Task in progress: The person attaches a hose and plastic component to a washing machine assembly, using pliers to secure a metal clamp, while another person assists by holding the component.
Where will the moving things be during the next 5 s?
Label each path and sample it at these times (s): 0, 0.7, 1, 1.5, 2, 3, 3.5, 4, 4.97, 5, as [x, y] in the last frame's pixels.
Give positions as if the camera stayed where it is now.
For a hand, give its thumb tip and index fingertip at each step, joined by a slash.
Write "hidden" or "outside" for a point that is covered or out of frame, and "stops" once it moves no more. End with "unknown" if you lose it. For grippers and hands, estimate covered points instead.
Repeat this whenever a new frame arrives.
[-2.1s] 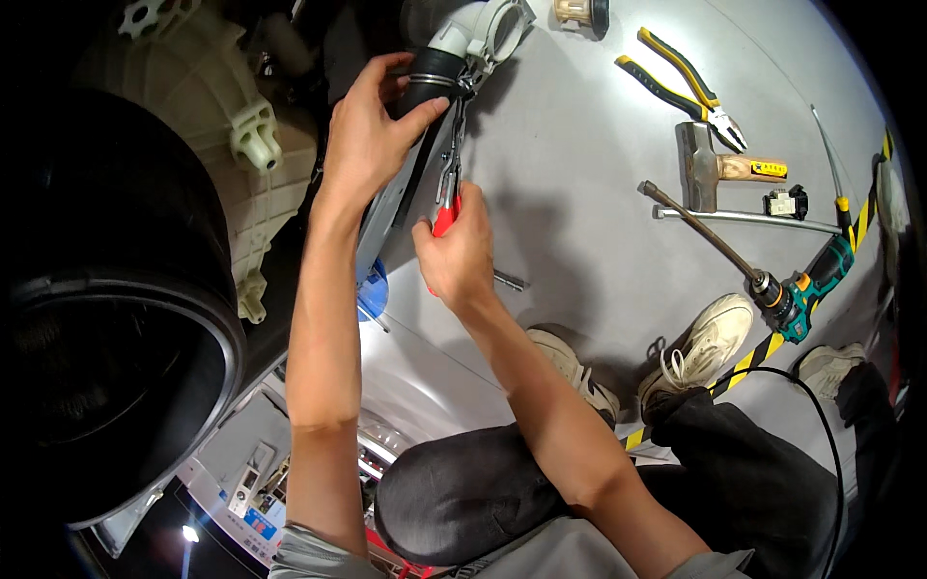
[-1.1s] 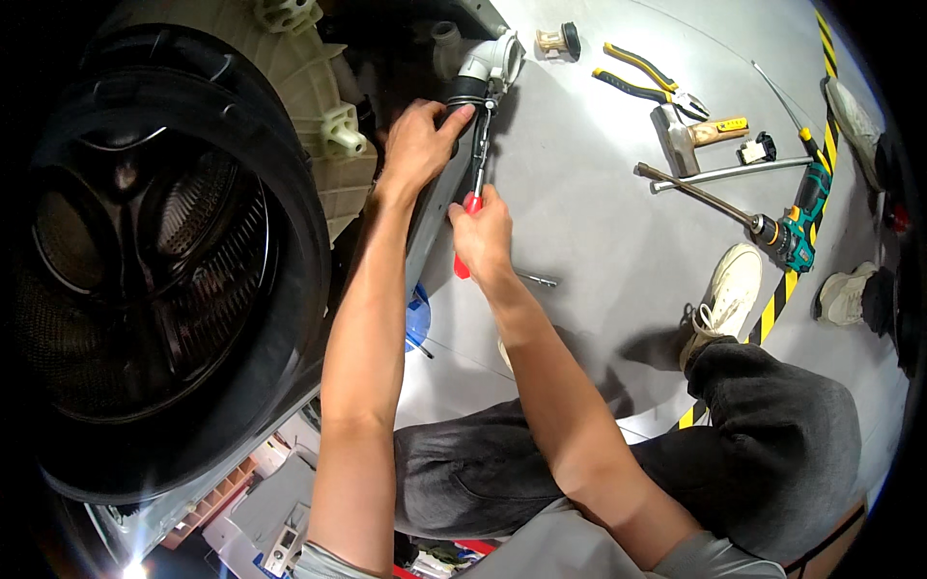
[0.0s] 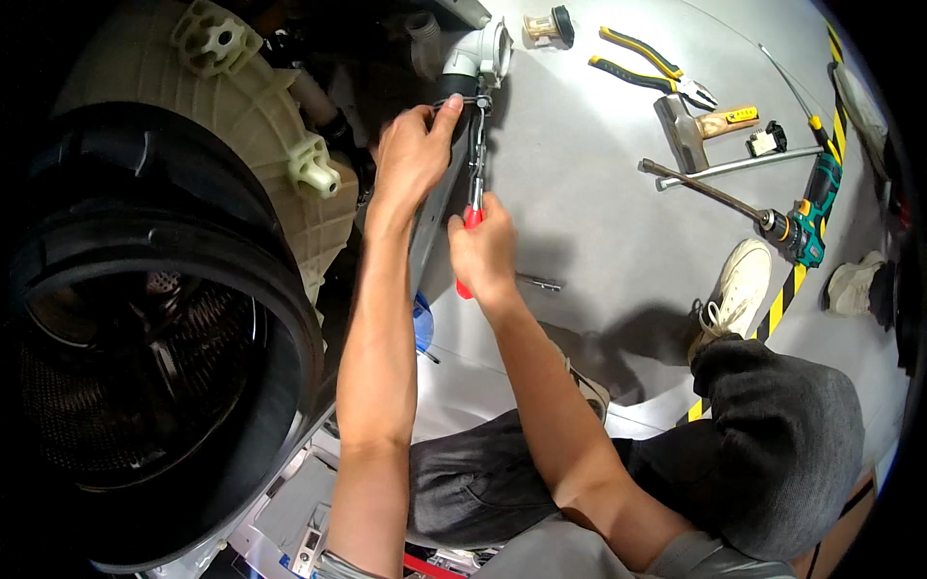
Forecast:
red-handled hose clamp pliers: [475, 191] [470, 198] [465, 193] [459, 197] [462, 197] [471, 185] [481, 184] [490, 174] stops
white plastic drain pump: [481, 54] [446, 47] [424, 48] [417, 49] [426, 50] [413, 44] [421, 47] [415, 45] [401, 46] [401, 46]
black rubber hose: [456, 90] [430, 127] [423, 132] [421, 132] [423, 130] [419, 126] [425, 130] [427, 103] [423, 124] [423, 124]
metal wire hose clamp: [466, 101] [440, 113] [429, 116] [426, 112] [430, 112] [424, 104] [433, 109] [446, 95] [426, 103] [426, 103]
left hand: [456, 93]/[436, 121] [430, 68]/[442, 85] [406, 77]/[419, 72] [398, 78]/[406, 73] [410, 79]/[414, 72] [388, 72]/[408, 68] [418, 81]/[422, 72] [430, 74]/[415, 83] [397, 82]/[406, 80] [398, 82]/[407, 79]
right hand: [456, 218]/[470, 221] [462, 227]/[478, 225] [449, 230]/[468, 226] [453, 223]/[468, 223] [440, 237]/[455, 232] [463, 214]/[483, 214] [473, 211]/[493, 211] [493, 201]/[507, 198] [480, 197]/[502, 174] [480, 197]/[502, 175]

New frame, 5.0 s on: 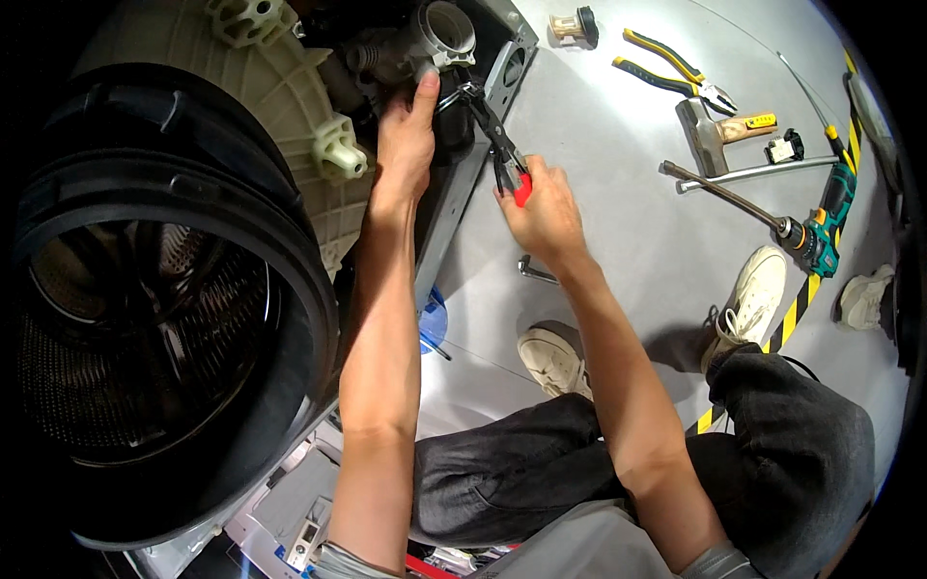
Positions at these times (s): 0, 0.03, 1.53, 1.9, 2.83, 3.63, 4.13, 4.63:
white plastic drain pump: [432, 38] [432, 38] [458, 39] [457, 39] [451, 41] [447, 39] [454, 35] [464, 42]
black rubber hose: [450, 116] [451, 116] [456, 102] [455, 110] [450, 114] [443, 94] [448, 85] [450, 85]
metal wire hose clamp: [453, 96] [454, 96] [463, 105] [463, 104] [463, 100] [479, 93] [482, 88] [483, 99]
left hand: [427, 72]/[435, 71] [428, 72]/[436, 71] [475, 114]/[460, 80] [437, 69]/[447, 70] [462, 75]/[453, 66] [470, 72]/[448, 77] [472, 64]/[450, 66] [477, 70]/[457, 74]
right hand: [504, 192]/[526, 171] [504, 192]/[526, 172] [526, 196]/[539, 205] [530, 195]/[540, 203] [499, 204]/[506, 226] [513, 202]/[520, 210] [501, 207]/[510, 217] [488, 191]/[508, 204]

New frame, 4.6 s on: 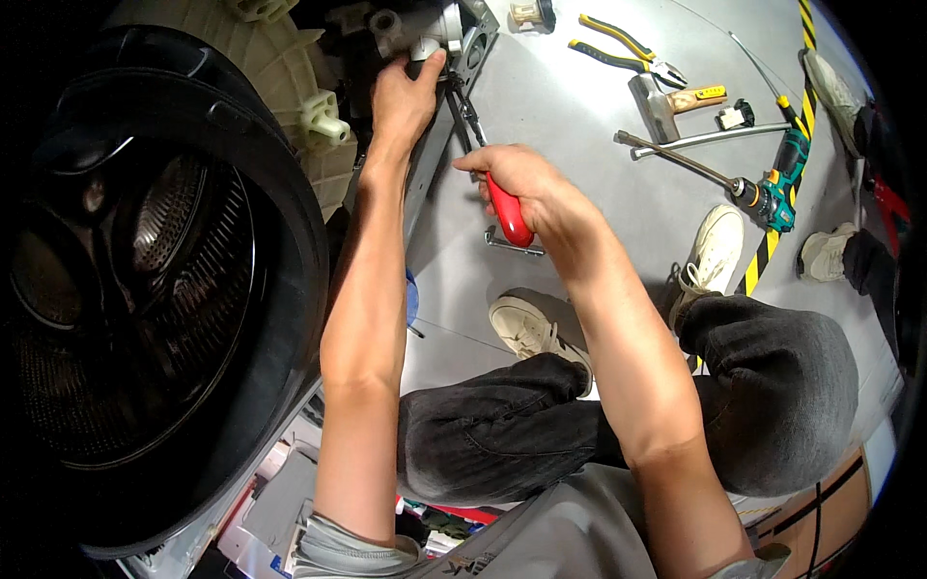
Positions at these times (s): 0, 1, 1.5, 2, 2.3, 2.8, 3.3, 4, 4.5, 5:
red-handled hose clamp pliers: [481, 148] [478, 137] [488, 147] [510, 115] [526, 95] [530, 67] [523, 49] [521, 120] [528, 112] [581, 184]
white plastic drain pump: [430, 29] [428, 27] [432, 28] [439, 25] [443, 24] [442, 31] [441, 28] [445, 26] stops
black rubber hose: [417, 68] [425, 85] [419, 82] [421, 79] [422, 79] [420, 89] [421, 95] [422, 102] stops
metal wire hose clamp: [449, 78] [440, 72] [440, 77] [439, 76] [441, 75] [431, 69] [434, 70] [441, 73] stops
left hand: [443, 53]/[423, 59] [438, 52]/[425, 56] [442, 61]/[424, 46] [438, 60]/[416, 47] [442, 58]/[427, 49] [430, 49]/[432, 58] [437, 50]/[440, 57] [446, 52]/[444, 67] [448, 55]/[444, 68] [446, 48]/[426, 56]
right hand: [455, 161]/[474, 172] [469, 167]/[479, 180] [492, 170]/[502, 168] [523, 140]/[522, 113] [550, 109]/[528, 76] [572, 83]/[536, 59] [569, 48]/[544, 35] [549, 133]/[545, 119] [562, 128]/[558, 118] [595, 210]/[576, 212]

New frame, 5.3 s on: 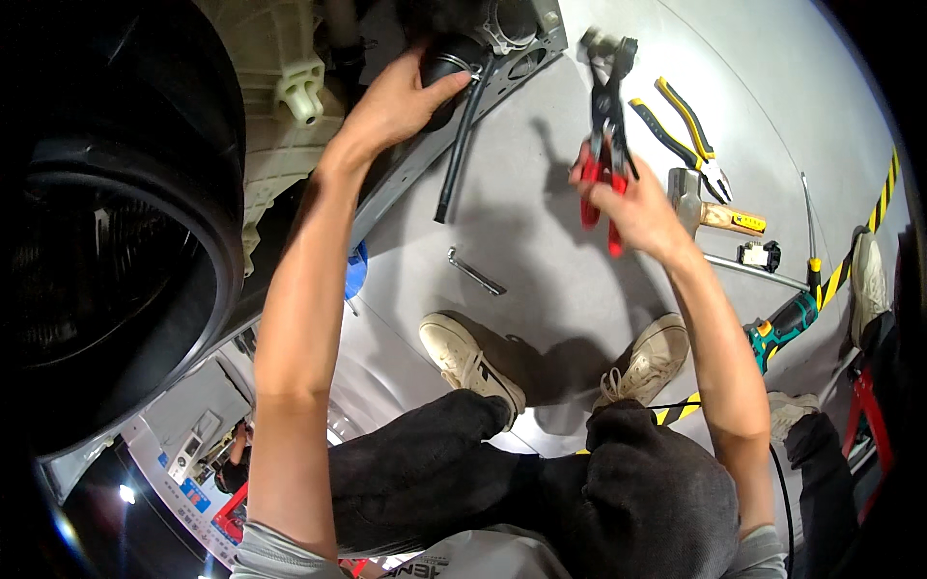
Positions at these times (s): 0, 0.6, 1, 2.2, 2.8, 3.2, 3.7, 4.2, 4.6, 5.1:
red-handled hose clamp pliers: [607, 142] [581, 51] [527, 93] [529, 116] [525, 114] [508, 142] [513, 141] [538, 127] [528, 126] [571, 162]
white plastic drain pump: [507, 22] [487, 25] [524, 124] [511, 141] [496, 141] [518, 149] [516, 148] [516, 153] [521, 139] [530, 117]
black rubber hose: [449, 69] [428, 85] [439, 142] [455, 154] [434, 153] [422, 152] [428, 150] [425, 145] [430, 152] [456, 127]
metal wire hose clamp: [461, 64] [432, 81] [419, 145] hidden hidden [423, 167] [429, 178] [434, 175] [425, 158] [448, 156]
left hand: [460, 68]/[443, 45] [449, 91]/[430, 48] [473, 167]/[467, 111] [456, 171]/[471, 135] [453, 167]/[450, 126] [409, 139]/[426, 148] [456, 134]/[459, 148] [449, 133]/[454, 150] [456, 159]/[440, 125] [492, 143]/[468, 109]
right hand: [580, 186]/[577, 173] [589, 44]/[583, 63] [556, 106]/[561, 106] [521, 157]/[542, 125] [501, 156]/[533, 113] [522, 169]/[540, 140] [518, 167]/[539, 137] [514, 168]/[543, 146] [530, 153]/[563, 143] [604, 151]/[607, 158]

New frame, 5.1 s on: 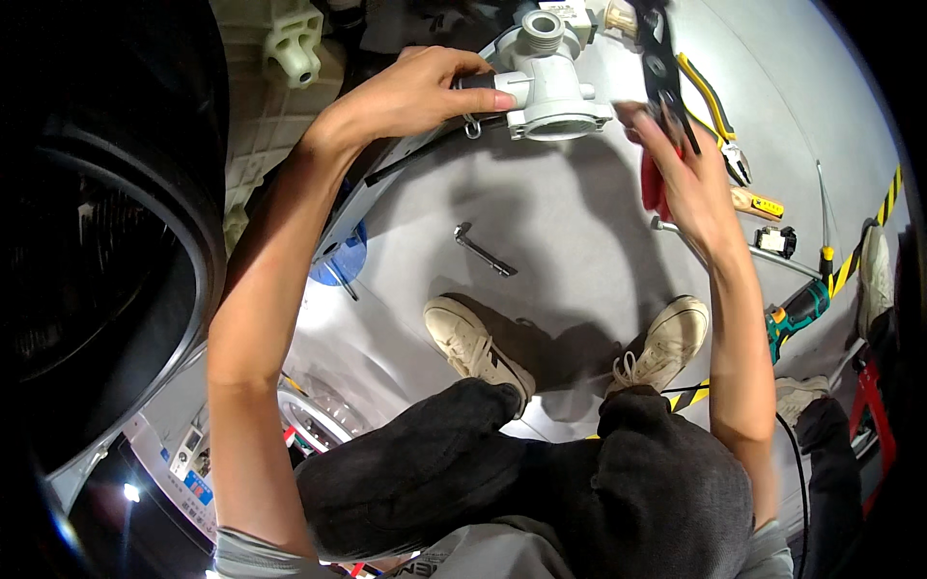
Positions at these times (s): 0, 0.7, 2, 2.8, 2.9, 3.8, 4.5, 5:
red-handled hose clamp pliers: [666, 113] [583, 261] [568, 348] [592, 256] stops
white plastic drain pump: [550, 84] [555, 81] [553, 111] stops
black rubber hose: [475, 87] [487, 101] [396, 185] stops
metal wire hose clamp: [469, 116] [478, 130] [374, 242] stops
left hand: [508, 110]/[479, 76] [523, 109]/[488, 73] [419, 263]/[413, 240] [481, 292]/[483, 268] [480, 274]/[480, 254] [453, 296]/[454, 279] [479, 303]/[483, 286] [480, 306]/[482, 291]
right hand: [632, 123]/[632, 132] [577, 248]/[600, 240] [693, 143]/[694, 164] [565, 331]/[579, 306] [549, 325]/[564, 309] [532, 334]/[548, 318] [601, 84]/[554, 98] [605, 139]/[602, 106]

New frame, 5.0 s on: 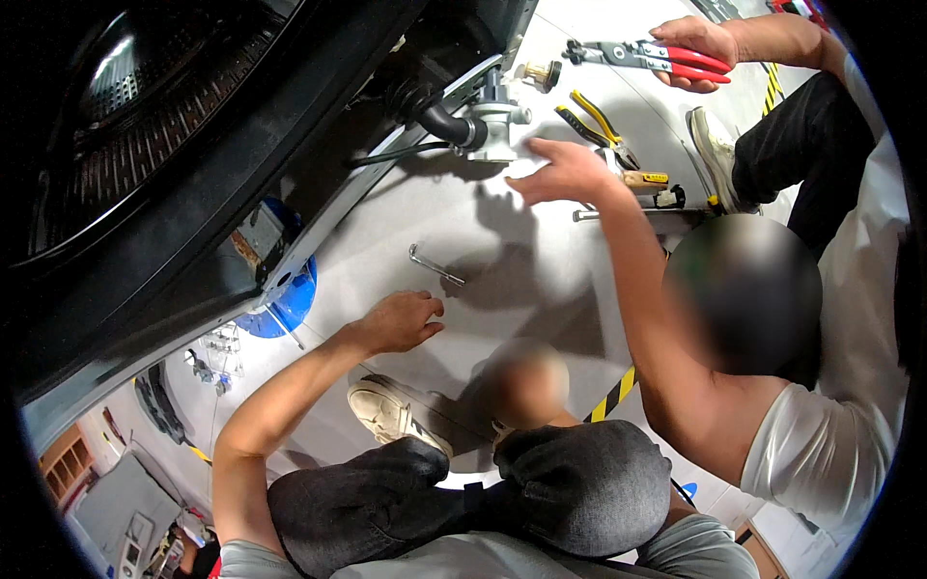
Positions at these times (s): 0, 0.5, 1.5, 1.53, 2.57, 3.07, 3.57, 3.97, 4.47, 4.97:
right hand: [531, 153]/[527, 129] [582, 236]/[595, 194] [505, 382]/[510, 376] [505, 381]/[510, 376] [504, 383]/[509, 377] [501, 368]/[507, 353] [523, 124]/[503, 102] [517, 128]/[492, 106] [520, 120]/[515, 114] [529, 124]/[524, 123]

